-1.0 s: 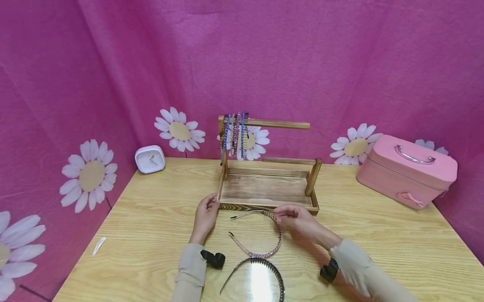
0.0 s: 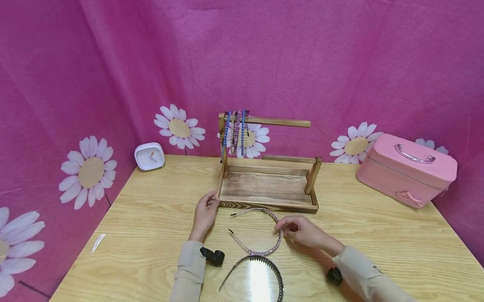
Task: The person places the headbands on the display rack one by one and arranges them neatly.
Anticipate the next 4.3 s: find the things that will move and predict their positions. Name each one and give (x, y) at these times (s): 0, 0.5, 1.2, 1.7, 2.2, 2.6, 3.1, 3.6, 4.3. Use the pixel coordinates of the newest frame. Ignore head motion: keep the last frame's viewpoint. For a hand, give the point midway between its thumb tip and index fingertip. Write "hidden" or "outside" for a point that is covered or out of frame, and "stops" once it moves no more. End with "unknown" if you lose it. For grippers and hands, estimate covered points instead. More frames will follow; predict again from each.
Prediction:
pink beaded toothed headband: (261, 232) (262, 231) (263, 220) (282, 211) (316, 196) (342, 169) (345, 141) (323, 120) (267, 129)
right hand: (282, 228) (282, 229) (282, 218) (291, 205) (325, 181) (347, 160) (349, 131) (325, 112) (270, 120)

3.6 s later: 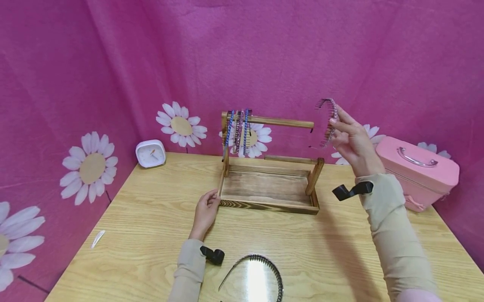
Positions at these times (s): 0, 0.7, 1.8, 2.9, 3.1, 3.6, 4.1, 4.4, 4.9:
pink beaded toothed headband: (327, 122) (269, 129) (255, 133) stops
black jeweled toothed headband: (259, 279) (259, 279) (259, 279) (259, 279) (259, 279) (258, 280) (260, 278) (262, 274) (274, 255)
right hand: (329, 113) (273, 120) (265, 134) (273, 235) (271, 252) (273, 265) (275, 261) (281, 254) (290, 236)

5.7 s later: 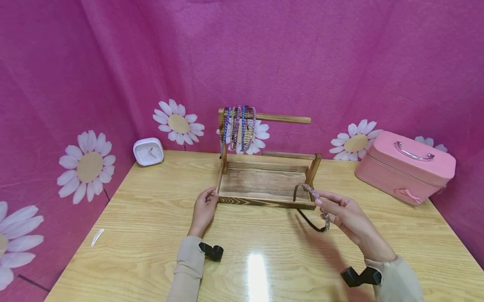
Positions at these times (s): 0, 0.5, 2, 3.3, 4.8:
black jeweled toothed headband: (315, 206) (334, 182) (308, 125) (263, 130) (259, 130)
right hand: (317, 195) (338, 172) (313, 110) (271, 119) unknown

